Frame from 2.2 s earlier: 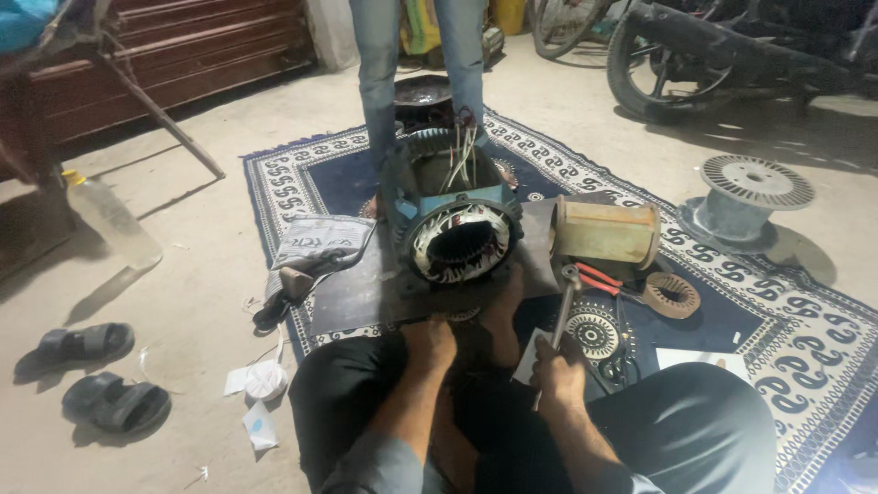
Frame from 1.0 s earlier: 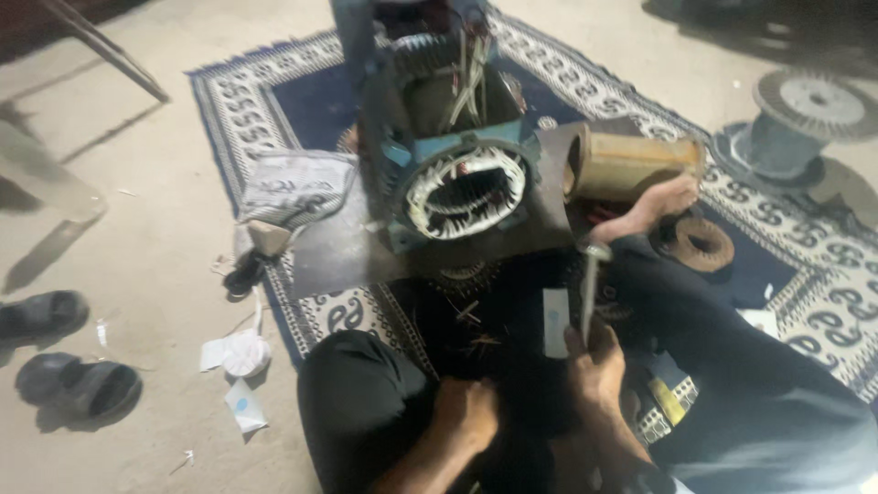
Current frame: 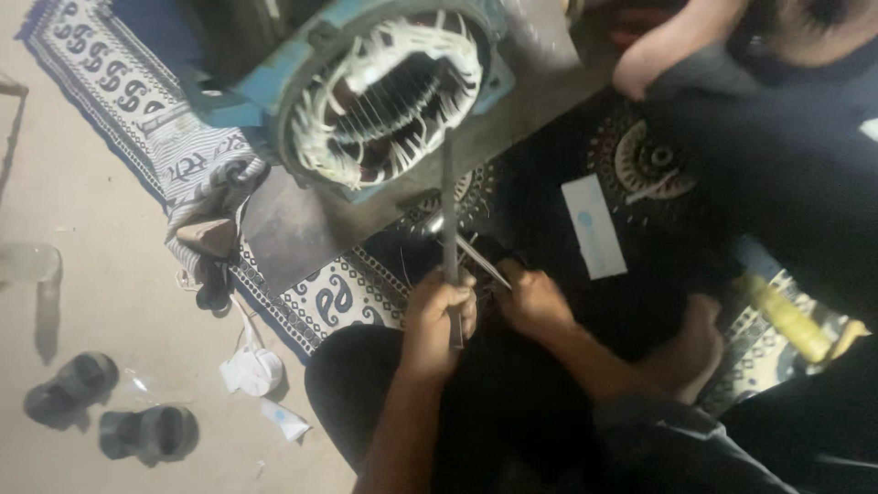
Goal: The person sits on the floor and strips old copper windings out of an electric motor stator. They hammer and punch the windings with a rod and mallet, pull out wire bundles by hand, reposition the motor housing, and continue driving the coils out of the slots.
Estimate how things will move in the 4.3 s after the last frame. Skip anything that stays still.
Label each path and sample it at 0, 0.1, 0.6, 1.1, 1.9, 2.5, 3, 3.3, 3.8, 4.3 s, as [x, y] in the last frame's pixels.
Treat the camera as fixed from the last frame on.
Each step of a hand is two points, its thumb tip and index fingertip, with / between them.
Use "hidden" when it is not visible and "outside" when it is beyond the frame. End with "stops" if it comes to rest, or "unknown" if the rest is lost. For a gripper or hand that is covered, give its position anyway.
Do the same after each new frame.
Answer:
small metal hammer: [473, 255] [467, 258] [478, 226] [428, 189] [388, 140] [416, 146] [421, 145] [410, 143] [396, 126] [393, 144]
flat steel bar: [450, 233] [436, 232] [378, 217] [366, 179] [350, 173] [361, 176] [374, 191] [354, 169] [353, 168] hidden
left hand: [460, 290]/[469, 281] [453, 285]/[457, 275] [403, 236]/[401, 226] [369, 212]/[398, 226] [355, 179]/[374, 192] [363, 182]/[384, 189] [383, 223]/[405, 225] [357, 178]/[381, 187] [367, 173]/[386, 172] [370, 179]/[388, 190]
right hand: [491, 285]/[499, 269] [493, 290]/[505, 278] [507, 253]/[504, 244] [478, 243]/[468, 230] [403, 185]/[401, 163] [437, 180]/[434, 162] [448, 186]/[448, 171] [433, 175]/[430, 164] [415, 164]/[400, 130] [412, 181]/[422, 168]

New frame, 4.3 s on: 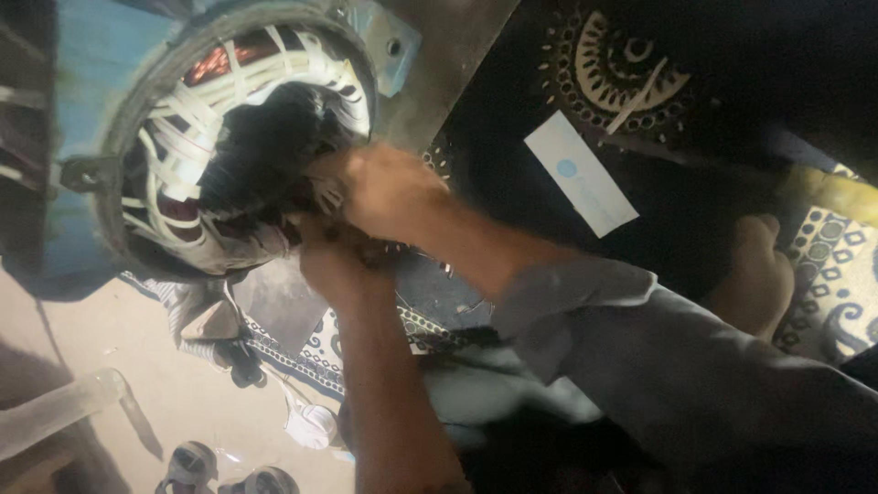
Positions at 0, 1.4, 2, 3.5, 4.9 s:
small metal hammer: [309, 165] [296, 191] [304, 194] [296, 205] [463, 162]
flat steel bar: hidden [285, 240] [340, 243] [302, 255] [235, 304]
left hand: [307, 212]/[332, 215] [289, 278]/[311, 281] [333, 286]/[348, 273] [293, 286]/[310, 266] [398, 219]/[443, 210]
right hand: [350, 196]/[357, 172] [347, 234]/[326, 219] [381, 245]/[356, 222] [340, 253]/[316, 224] [531, 212]/[546, 207]

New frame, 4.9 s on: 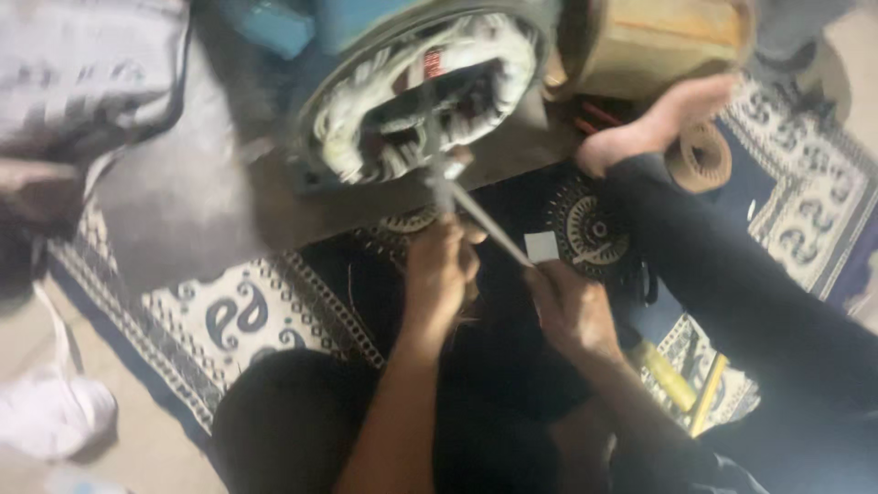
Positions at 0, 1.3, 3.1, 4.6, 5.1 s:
blue motor housing with wound stator: [398, 69] [398, 69] outside outside outside
small metal hammer: [487, 224] [505, 273] [519, 229] stops
flat steel bar: [439, 172] [429, 215] [484, 305] stops
left hand: [451, 223]/[478, 241] [443, 280]/[432, 261] outside outside outside
right hand: [533, 278]/[535, 283] [524, 298]/[533, 293] outside outside outside

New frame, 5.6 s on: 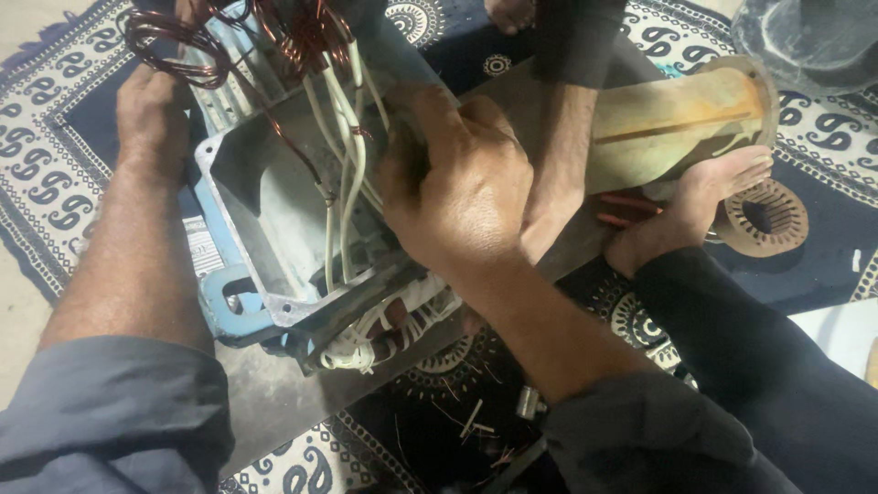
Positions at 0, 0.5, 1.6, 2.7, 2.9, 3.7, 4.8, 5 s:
blue motor housing with wound stator: [329, 185] [331, 187] [286, 238] [326, 245] [340, 243] [329, 235] stops
left hand: [171, 67]/[187, 66] [197, 84]/[206, 79] [151, 304]/[133, 296] [103, 298]/[117, 292] [184, 360]/[155, 346] [126, 309]/[158, 282] [158, 250]/[196, 247] [152, 261]/[188, 260]

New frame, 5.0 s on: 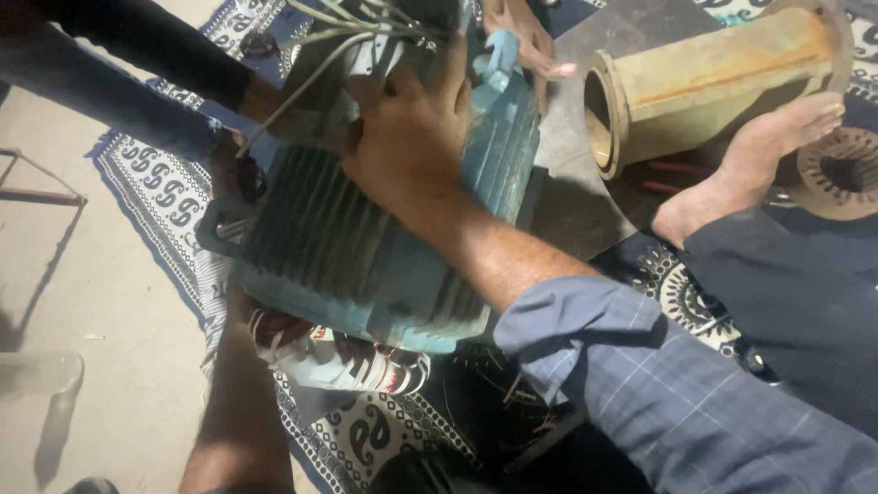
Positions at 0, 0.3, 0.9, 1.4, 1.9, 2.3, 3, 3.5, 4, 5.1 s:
blue motor housing with wound stator: [377, 213] [375, 217] [374, 219] [372, 211] [351, 218] [376, 211] [400, 376] stops
small metal hammer: [601, 402] [601, 402] [601, 402] [601, 402] [601, 402] [601, 402] [613, 390] [630, 380] [583, 418] [443, 367]
flat steel bar: [549, 439] [549, 439] [549, 439] [549, 439] [549, 439] [549, 439] [590, 414] [544, 408] [446, 429] [385, 416]
left hand: [244, 246]/[271, 245] [254, 247]/[273, 244] [260, 256]/[274, 249] [256, 284]/[281, 270] [289, 304]/[315, 275] [295, 287]/[307, 283] [547, 430]/[530, 406] [569, 430]/[560, 412] [503, 408]/[522, 410] [405, 391]/[415, 405]
right hand: [358, 133]/[353, 81] [355, 127]/[349, 78] [347, 126]/[348, 72] [348, 112]/[334, 70] [335, 105]/[351, 76] [625, 302]/[635, 282] [643, 385]/[640, 358] [672, 385]/[700, 367] [662, 411]/[668, 388] [485, 397]/[481, 413]

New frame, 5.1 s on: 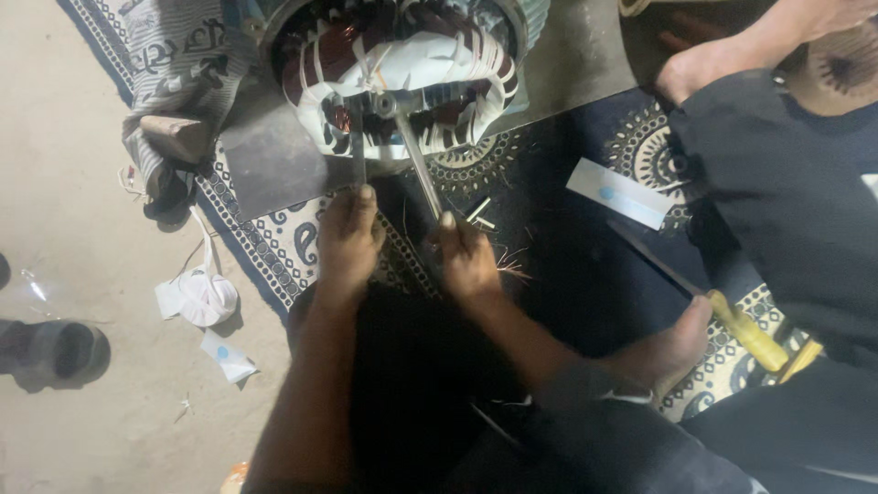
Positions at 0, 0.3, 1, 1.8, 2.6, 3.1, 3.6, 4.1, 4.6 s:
small metal hammer: [416, 162] [416, 143] [417, 138] [402, 119] [428, 129] [427, 128] [403, 137] [404, 152] [419, 140]
flat steel bar: [358, 158] [356, 161] [363, 151] [362, 134] [363, 145] [365, 138] stops
left hand: [367, 188]/[373, 210] [366, 191]/[374, 211] [363, 166]/[377, 167] [352, 131]/[363, 165] [357, 155]/[367, 179] [357, 144]/[372, 160] [358, 143]/[375, 156] [357, 145]/[375, 150] [356, 153]/[376, 175]
right hand: [445, 216]/[435, 239] [430, 185]/[412, 212] [414, 168]/[408, 182] [405, 145]/[406, 139] [434, 156]/[423, 182] [431, 148]/[420, 170] [409, 159]/[413, 177] [411, 158]/[409, 176] [432, 162]/[425, 177]

